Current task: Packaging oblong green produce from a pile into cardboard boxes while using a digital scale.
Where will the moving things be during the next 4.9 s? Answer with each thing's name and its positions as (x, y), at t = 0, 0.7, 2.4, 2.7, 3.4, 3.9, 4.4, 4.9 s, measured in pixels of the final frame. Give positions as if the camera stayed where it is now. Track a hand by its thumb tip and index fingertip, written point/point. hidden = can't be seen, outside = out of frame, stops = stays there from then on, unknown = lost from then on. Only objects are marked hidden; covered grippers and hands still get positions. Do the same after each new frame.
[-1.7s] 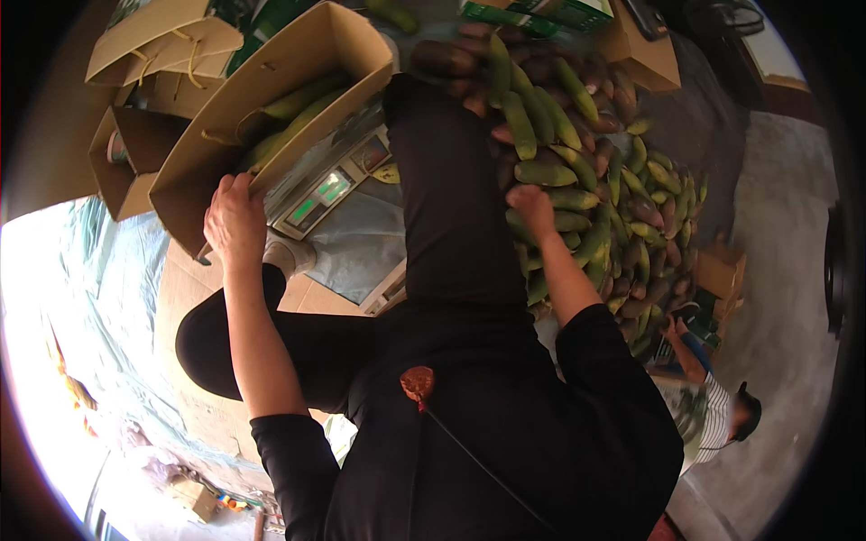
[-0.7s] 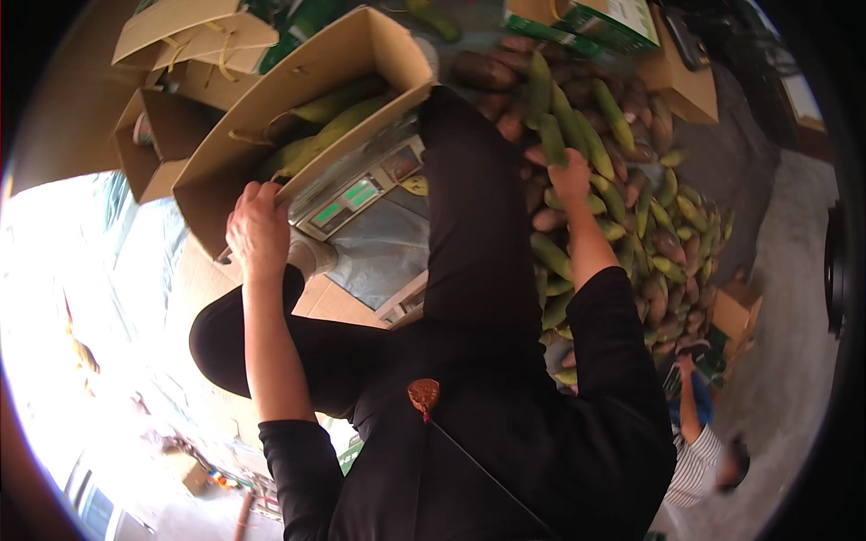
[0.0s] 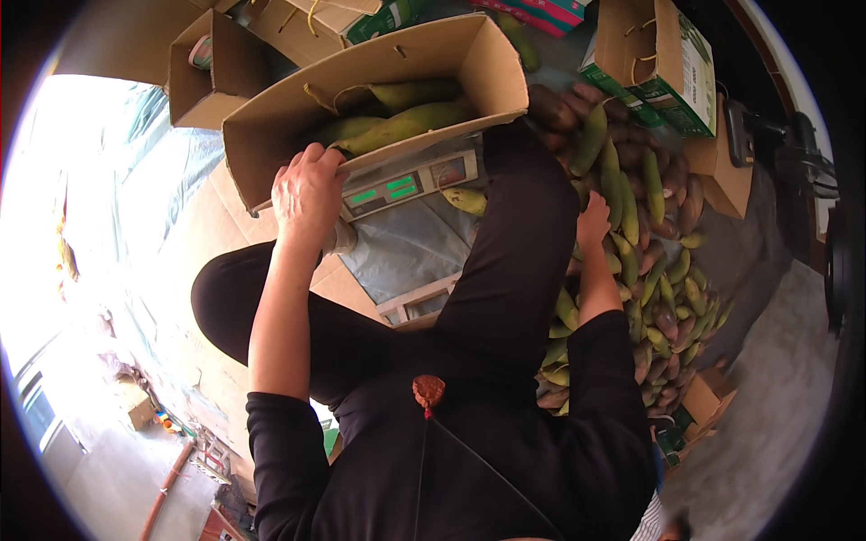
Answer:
green radish with curved root: (580, 197) (661, 162) (318, 120) stops
left hand: (339, 174)/(337, 166) (321, 158)/(314, 145) unknown
right hand: (571, 209)/(592, 192) (684, 168)/(705, 152) (595, 124)/(596, 108) (582, 119)/(583, 103) (525, 59)/(532, 39) (522, 72)/(535, 55) (506, 82)/(533, 91) (497, 75)/(515, 78)

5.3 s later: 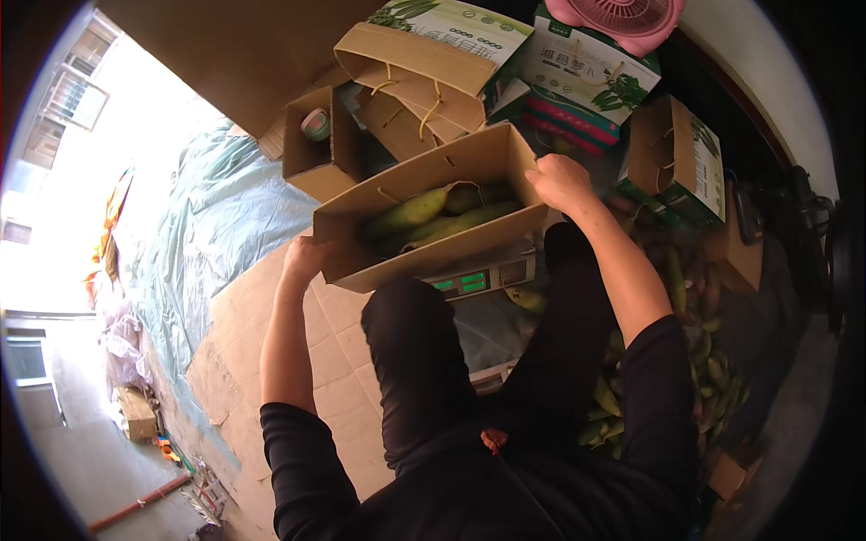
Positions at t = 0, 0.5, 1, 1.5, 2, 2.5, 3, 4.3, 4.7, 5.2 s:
open cardboard gift box with yellow handles: (430, 207) (301, 322) (338, 423) (346, 414) (340, 411) (326, 442) hidden hidden hidden hidden
green and white cardboard gift box with long flap: (673, 162) (673, 162) (673, 162) (673, 162) (673, 162) (673, 162) (673, 162) (696, 178) (704, 241) (636, 157)
left hand: (328, 245)/(322, 251) (254, 387)/(257, 390) (303, 470)/(302, 472) (320, 334)/(311, 324) (372, 376)/(359, 362) (356, 433)/(352, 413) (324, 283)/(320, 271) (451, 271)/(458, 244) (440, 267)/(446, 243) (429, 278)/(431, 261)
right hand: (530, 175)/(541, 178) (350, 270)/(356, 264) (350, 369)/(351, 361) (460, 239)/(463, 235) (622, 228)/(620, 230) (624, 228)/(622, 230) (604, 236)/(604, 237) (711, 217)/(724, 221) (765, 246)/(763, 245) (808, 183)/(796, 159)

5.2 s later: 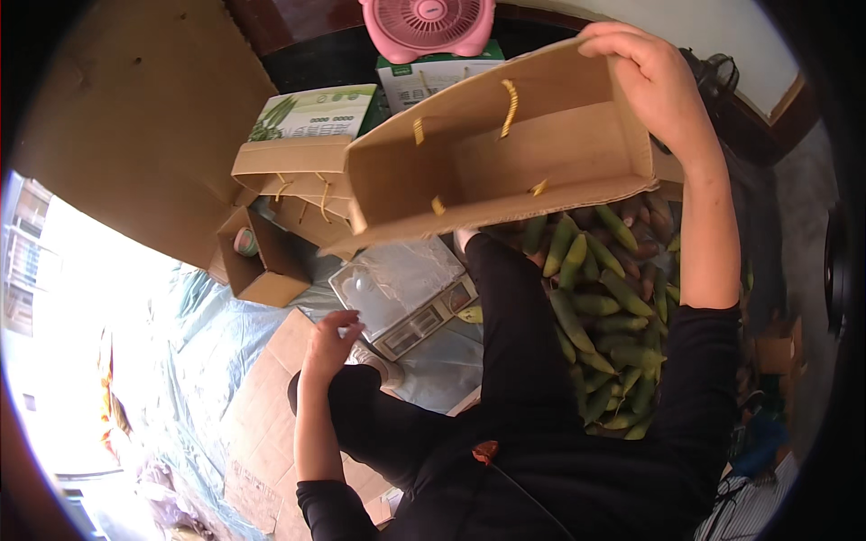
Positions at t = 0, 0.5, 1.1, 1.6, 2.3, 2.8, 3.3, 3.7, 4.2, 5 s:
green and white cardboard gift box with long flap: (494, 149) (293, 286) (342, 321) (344, 345) (375, 268) (379, 269) (378, 268) (379, 271) (375, 268) (376, 264)
green and white cardboard gift box with open flaps: hidden (578, 145) (578, 145) (578, 145) (578, 145) (571, 136) (564, 132) (564, 122) (570, 148) (570, 148)
left hand: (364, 333)/(362, 319) (357, 363)/(333, 337) (374, 340)/(353, 332) (390, 354)/(381, 340) (382, 356)/(394, 327) (358, 323)/(371, 307) (359, 327)/(371, 309) (358, 328)/(372, 310) (356, 327)/(368, 310) (350, 332)/(361, 315)
right hand: (622, 57)/(596, 49) (398, 234)/(378, 222) (428, 375)/(419, 345) (432, 397)/(413, 386) (546, 199)/(543, 193) (544, 161)/(548, 162) (560, 165)/(556, 171) (565, 154)/(564, 160) (554, 244)/(554, 240) (593, 296)/(597, 291)

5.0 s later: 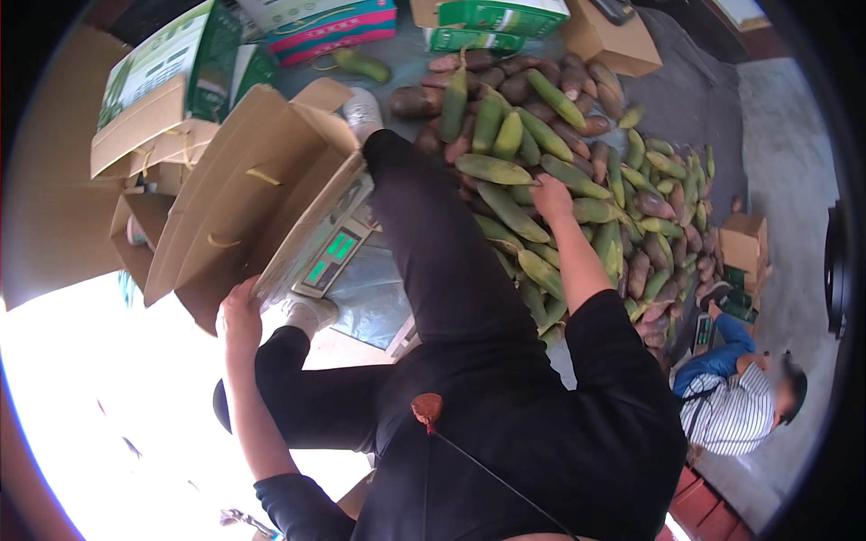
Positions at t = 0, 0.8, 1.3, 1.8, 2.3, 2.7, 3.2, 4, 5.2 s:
pale-tipped green radish: (492, 169) (460, 94) (240, 244) hidden hidden hidden hidden hidden hidden
green radish with long root: hidden hidden hidden hidden hidden hidden (591, 217) (360, 101) (316, 155)
left hand: (250, 309)/(255, 283) (259, 288)/(265, 273) (262, 284)/(264, 270) (260, 288)/(257, 274) (256, 288)/(254, 273) (255, 294)/(255, 278) (269, 294)/(273, 283) (264, 286)/(266, 276) (263, 289)/(261, 273)
right hand: (532, 184)/(536, 177) (519, 90)/(516, 86) (253, 233)/(251, 232) (411, 147)/(405, 134) (571, 225)/(573, 219) (585, 216)/(581, 194) (582, 221)/(582, 199) (387, 111)/(392, 53) (516, 221)/(525, 204)

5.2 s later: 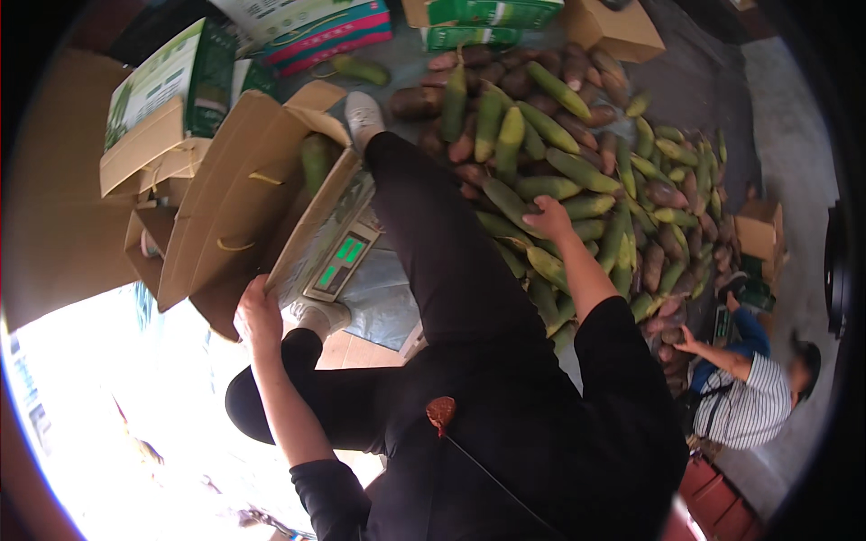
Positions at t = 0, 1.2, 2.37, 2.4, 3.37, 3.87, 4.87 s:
green and white cardboard gift box with long flap: (264, 210) (246, 229) (261, 219) (257, 223) (254, 211) (238, 236) (253, 218)
dark green radish: (514, 207) (244, 214) (291, 213) (285, 218) (290, 205) (293, 197) (293, 197)
long green radish with thin root: (612, 239) hidden hidden hidden (601, 248) (595, 231) (388, 103)
left hand: (270, 295)/(268, 279) (279, 294)/(283, 283) (278, 290)/(284, 279) (274, 294)/(280, 282) (260, 292)/(257, 277) (257, 325)/(253, 312) (272, 291)/(278, 283)
right hand: (524, 217)/(533, 199) (291, 209)/(250, 175) (308, 188)/(297, 183) (300, 196)/(286, 189) (590, 288)/(598, 290) (574, 275)/(573, 270) (462, 64)/(435, 78)

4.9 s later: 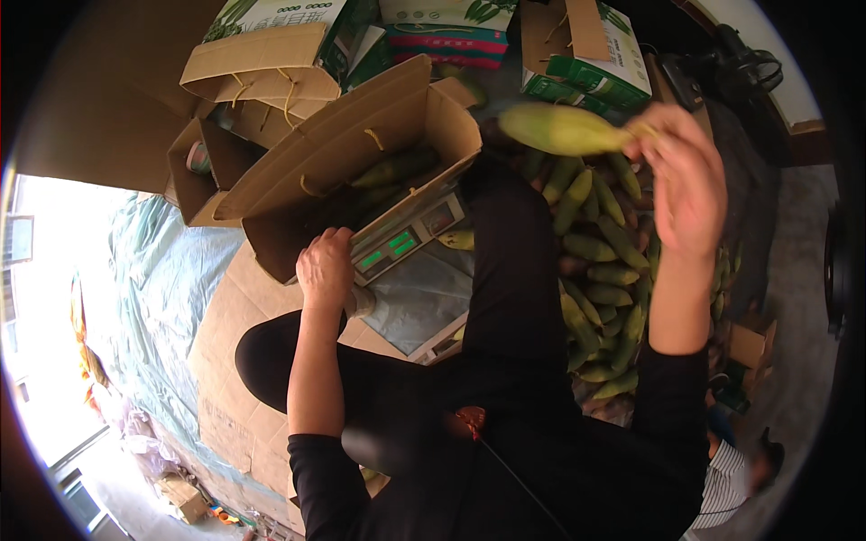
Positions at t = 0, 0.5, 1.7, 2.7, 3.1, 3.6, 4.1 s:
long green radish with thin root: (562, 130) (366, 195) (366, 195) (366, 195) (366, 195) hidden hidden
light green radish: hidden hidden (625, 323) (620, 302) (620, 177) (371, 171) (394, 174)
left hand: (341, 247)/(349, 241) (338, 244)/(341, 235) (318, 242)/(318, 231) (337, 256)/(340, 239) (338, 251)/(343, 236) (332, 247)/(335, 231) (323, 246)/(327, 231)
right hand: (663, 140)/(639, 138) (428, 128)/(433, 124) (617, 338)/(626, 336) (614, 316)/(632, 302) (612, 201)/(640, 163) (411, 170)/(413, 127) (619, 291)/(623, 289)

